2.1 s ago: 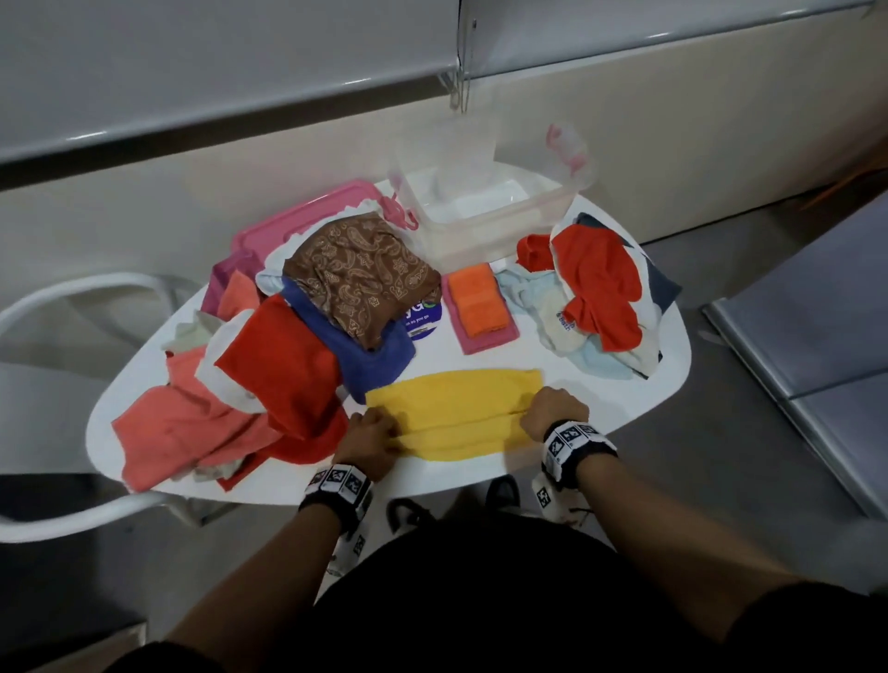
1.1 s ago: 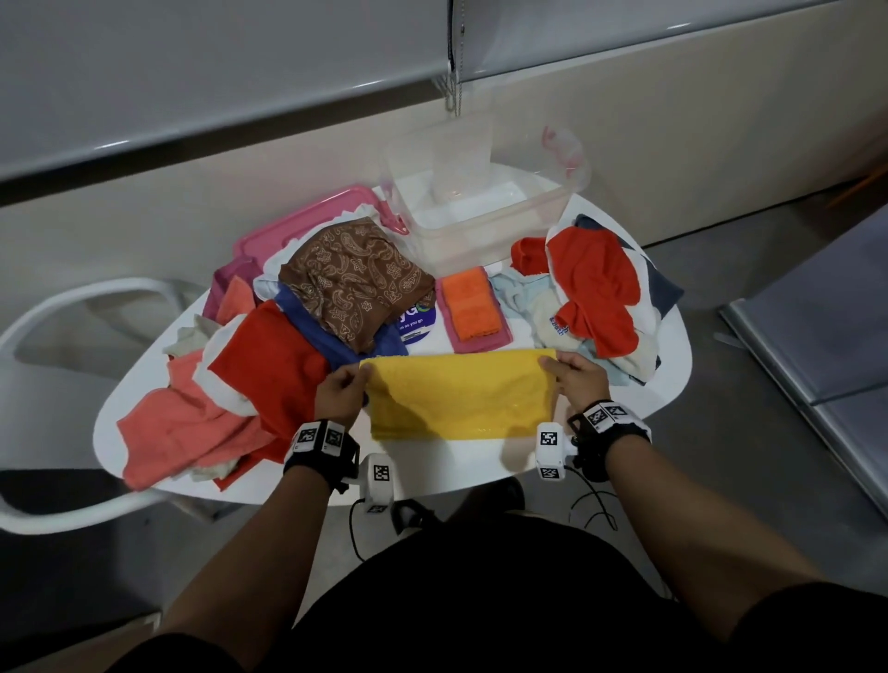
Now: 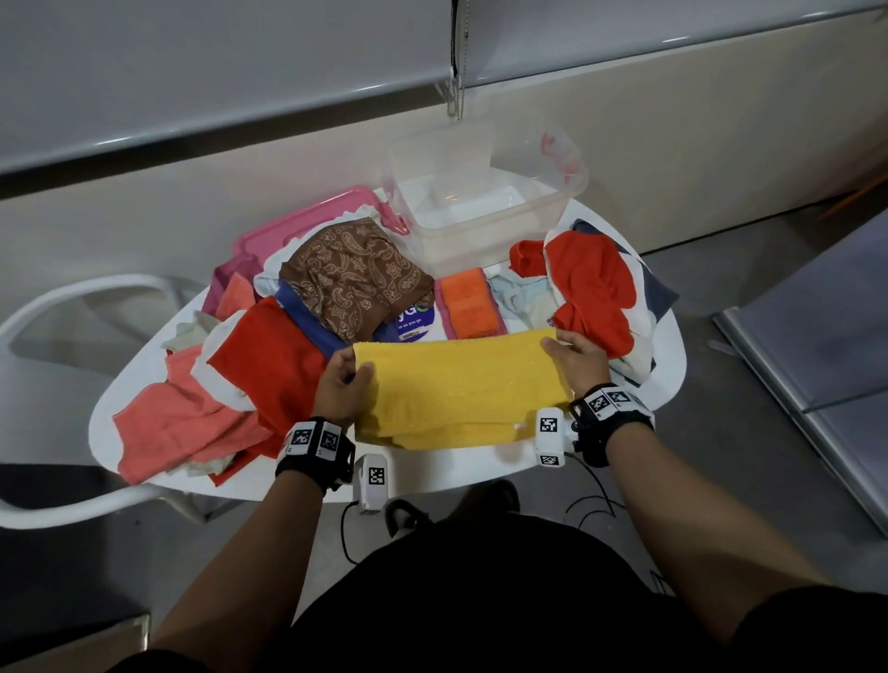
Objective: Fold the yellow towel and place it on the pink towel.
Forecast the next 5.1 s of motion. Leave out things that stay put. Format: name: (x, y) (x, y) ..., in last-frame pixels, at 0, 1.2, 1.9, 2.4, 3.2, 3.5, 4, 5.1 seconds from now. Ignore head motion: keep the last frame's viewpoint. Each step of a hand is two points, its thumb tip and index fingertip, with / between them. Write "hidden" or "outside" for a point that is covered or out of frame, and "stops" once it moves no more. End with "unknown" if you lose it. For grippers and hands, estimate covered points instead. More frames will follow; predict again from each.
yellow towel: (462, 390) (453, 395) (446, 406) (446, 414) (452, 427) (452, 428) (470, 414) (485, 413)
left hand: (369, 365)/(364, 355) (390, 428)/(375, 432) (384, 451)/(367, 438) (401, 439)/(403, 414) (419, 477)/(413, 401) (399, 424)/(383, 388) (396, 401)/(394, 388) (438, 419)/(426, 412)
right hand: (543, 343)/(549, 334) (534, 398)/(541, 401) (525, 424)/(532, 405) (524, 428)/(495, 408) (506, 447)/(489, 379) (523, 419)/(510, 369) (371, 456)/(414, 432) (507, 438)/(492, 425)

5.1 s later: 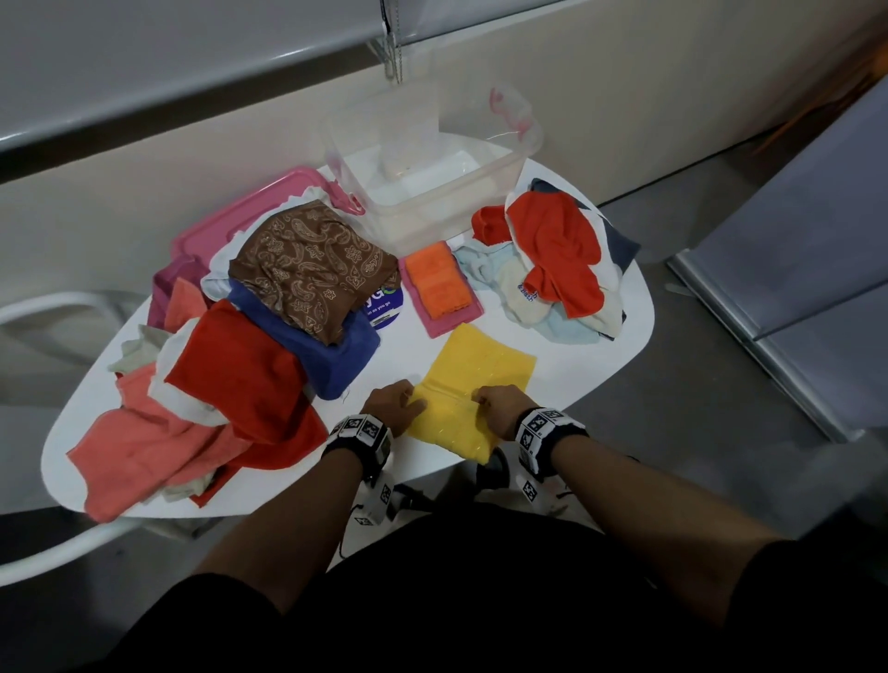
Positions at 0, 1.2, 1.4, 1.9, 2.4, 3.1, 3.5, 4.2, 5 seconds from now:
yellow towel: (469, 389) (474, 376) (474, 376) (481, 374) (491, 355) (540, 333) (562, 346) (519, 329) (504, 222)
folded orange towel: (438, 279) (438, 279) (438, 279) (438, 279) (438, 279) (438, 279) (438, 279) (438, 279) (397, 286)
left hand: (422, 401)/(409, 396) (436, 399)/(419, 383) (441, 457)/(444, 410) (437, 384)/(418, 376) (436, 367)/(421, 371) (465, 358)/(452, 340) (478, 369)/(465, 356) (452, 312)/(444, 315) (403, 287)/(387, 293)
right hand: (495, 410)/(477, 399) (480, 447)/(472, 412) (476, 440)/(475, 421) (492, 385)/(508, 371) (504, 362)/(514, 366) (531, 356)/(521, 342) (524, 378)/(493, 339) (483, 350)/(502, 359) (488, 277)/(482, 277)

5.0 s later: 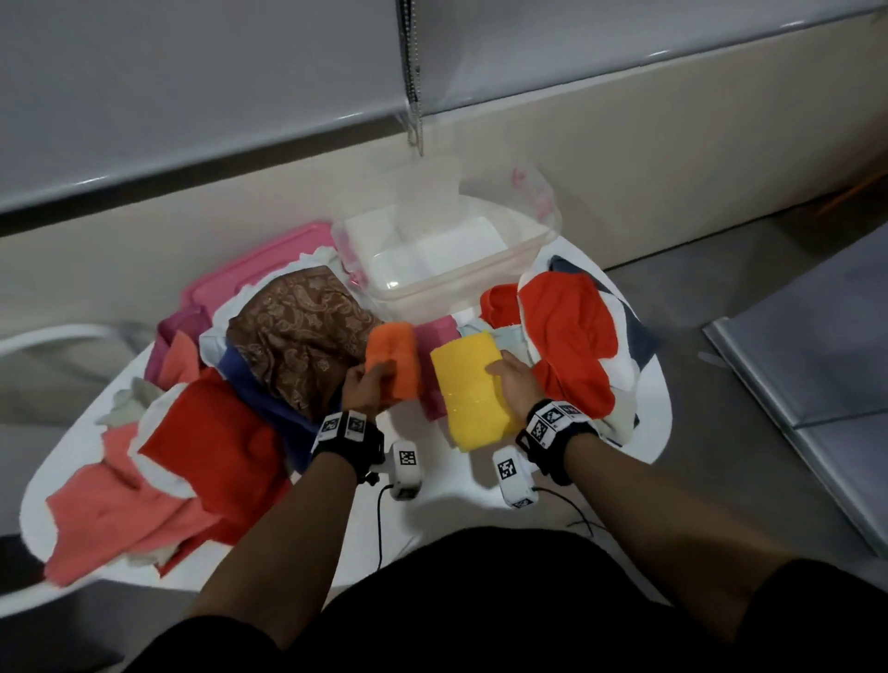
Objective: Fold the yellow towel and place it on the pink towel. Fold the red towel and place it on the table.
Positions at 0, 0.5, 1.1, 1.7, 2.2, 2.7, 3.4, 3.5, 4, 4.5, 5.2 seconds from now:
yellow towel: (473, 389) (439, 362) (453, 344) (443, 398) stops
folded orange towel: (393, 361) (375, 382) (421, 360) (437, 352) stops
red towel: (569, 337) (569, 337) (569, 337) (569, 337) (569, 337) (579, 309) (572, 348) (574, 351) (542, 326) (524, 334) (424, 408)
left hand: (397, 367)/(381, 369) (372, 395)/(372, 377) (422, 378)/(416, 352) (426, 344)/(402, 329) (456, 367)/(447, 340) (485, 348)/(494, 337) (550, 409)/(543, 377) (547, 403)/(539, 373) (521, 326)/(514, 262) (473, 288)/(457, 291) (320, 435)/(337, 408)
right hand: (486, 369)/(480, 367) (448, 341)/(444, 343) (452, 326)/(446, 326) (457, 351)/(461, 345) (481, 360)/(477, 354) (568, 326)/(567, 320) (561, 380)/(567, 379) (580, 366)/(582, 368) (568, 318)/(557, 307) (585, 284)/(580, 273) (487, 339)/(485, 335)

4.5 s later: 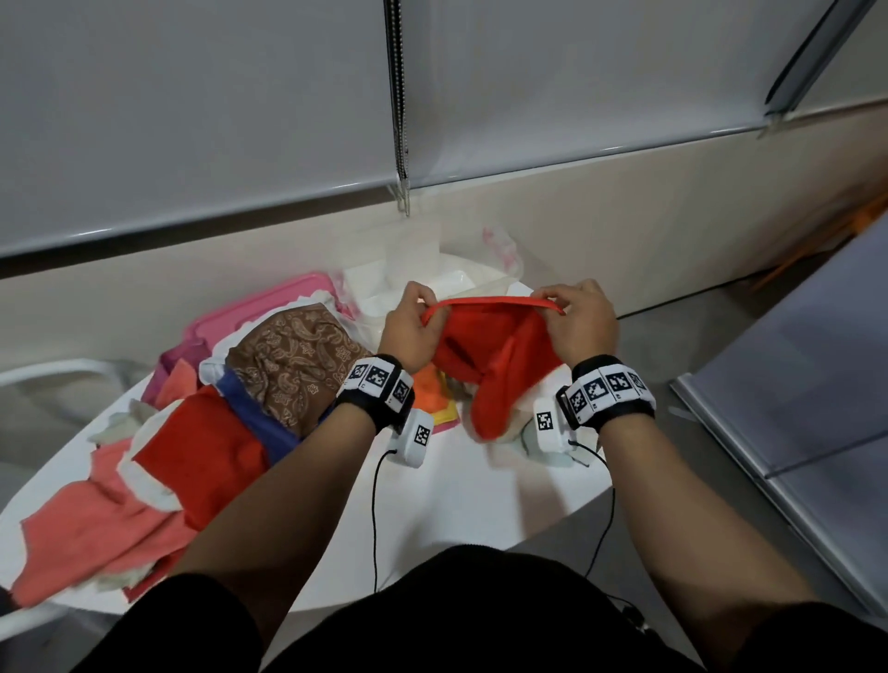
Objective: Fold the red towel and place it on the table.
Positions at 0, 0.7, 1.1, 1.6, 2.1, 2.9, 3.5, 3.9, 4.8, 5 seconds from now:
red towel: (493, 354) (386, 406) (370, 484) (366, 507) (370, 505) (386, 503) (389, 512) (392, 512) (408, 509) (410, 509)
left hand: (446, 306)/(434, 308) (315, 401)/(330, 382) (300, 440)/(310, 434) (280, 537)/(301, 525) (305, 523)/(301, 520) (308, 504)/(298, 507) (327, 513)/(305, 505) (320, 517)/(310, 508) (314, 544)/(288, 495) (370, 520)/(372, 476)
right hand: (538, 304)/(532, 295) (455, 331)/(454, 334) (453, 405)/(445, 401) (442, 522)/(428, 520) (407, 547)/(431, 549) (459, 492)/(480, 483) (458, 502)/(480, 494) (452, 502)/(460, 491) (468, 515)/(504, 472) (452, 501)/(470, 473)

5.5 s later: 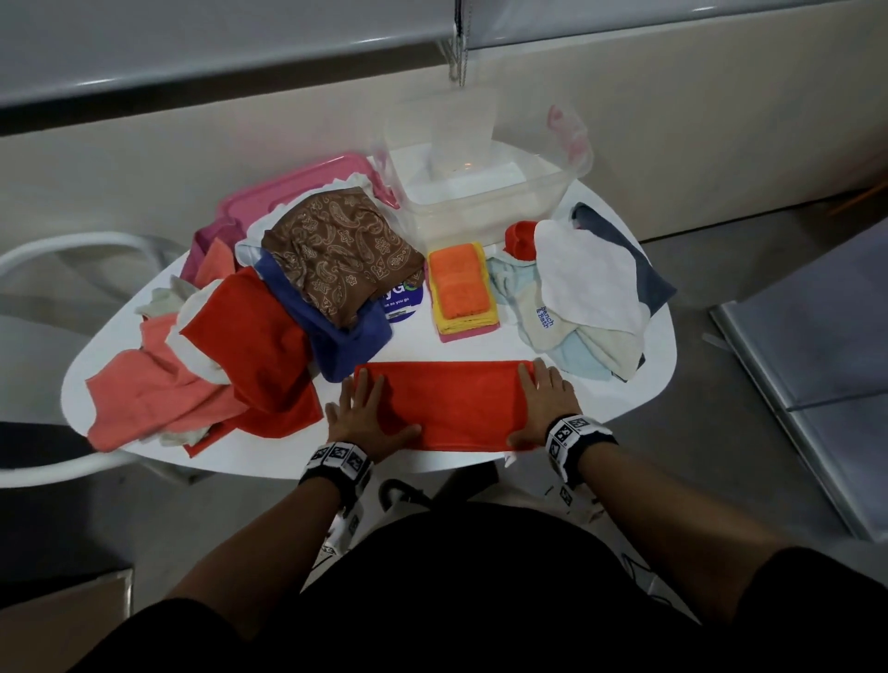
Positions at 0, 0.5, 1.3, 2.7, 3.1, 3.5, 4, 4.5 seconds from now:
red towel: (448, 405) (443, 407) (442, 404) (478, 400) (493, 385) (476, 393) stops
left hand: (418, 427)/(378, 375) (391, 418)/(350, 358) (374, 413)/(353, 400) (431, 370)/(426, 342) (455, 384)/(446, 374) (435, 399)/(422, 390) (448, 388)/(430, 386) (453, 383)/(430, 380)
right hand: (508, 441)/(525, 362) (497, 451)/(496, 382) (512, 431)/(517, 370) (497, 416)/(485, 397) (478, 418)/(487, 393) (483, 425)/(471, 411) (486, 418)/(488, 411) (480, 421)/(476, 407)

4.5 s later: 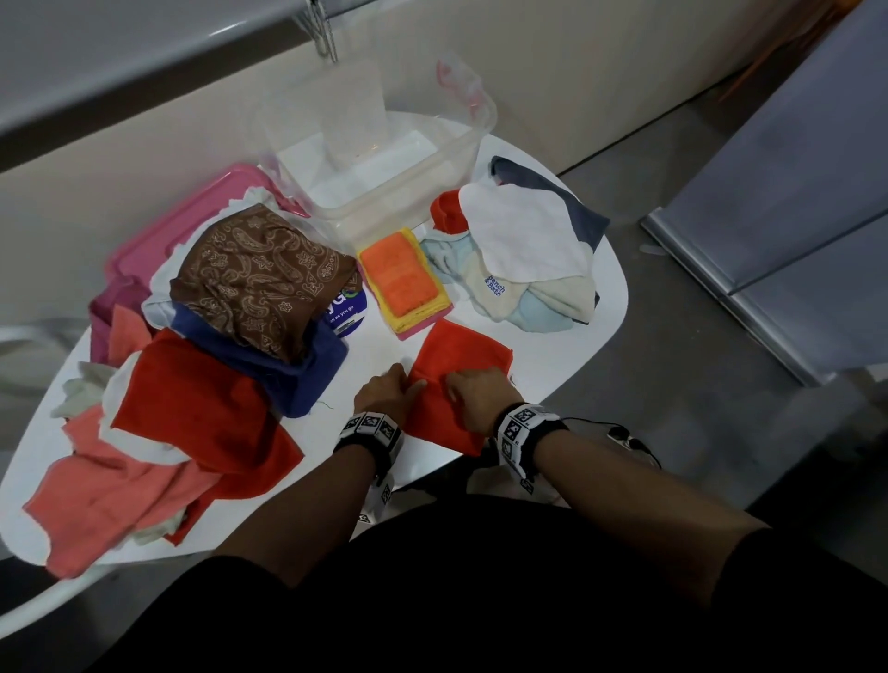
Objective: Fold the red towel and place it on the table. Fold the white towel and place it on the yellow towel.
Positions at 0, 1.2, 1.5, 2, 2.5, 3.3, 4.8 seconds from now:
red towel: (454, 386) (460, 366) (459, 367) (458, 367) (467, 356) (504, 340) (513, 376)
white towel: (523, 233) (523, 233) (523, 233) (523, 233) (523, 233) (523, 233) (414, 328)
left hand: (425, 379)/(401, 382) (428, 376)/(412, 366) (421, 365)/(407, 372) (419, 362)/(395, 370) (454, 370)/(446, 350) (509, 367)/(491, 319) (394, 335)/(381, 325)
right hand: (462, 409)/(454, 396) (477, 366)/(488, 370) (488, 361)/(495, 356) (492, 356)/(502, 338) (490, 359)/(494, 354) (536, 331)/(533, 321) (429, 247)/(438, 263)

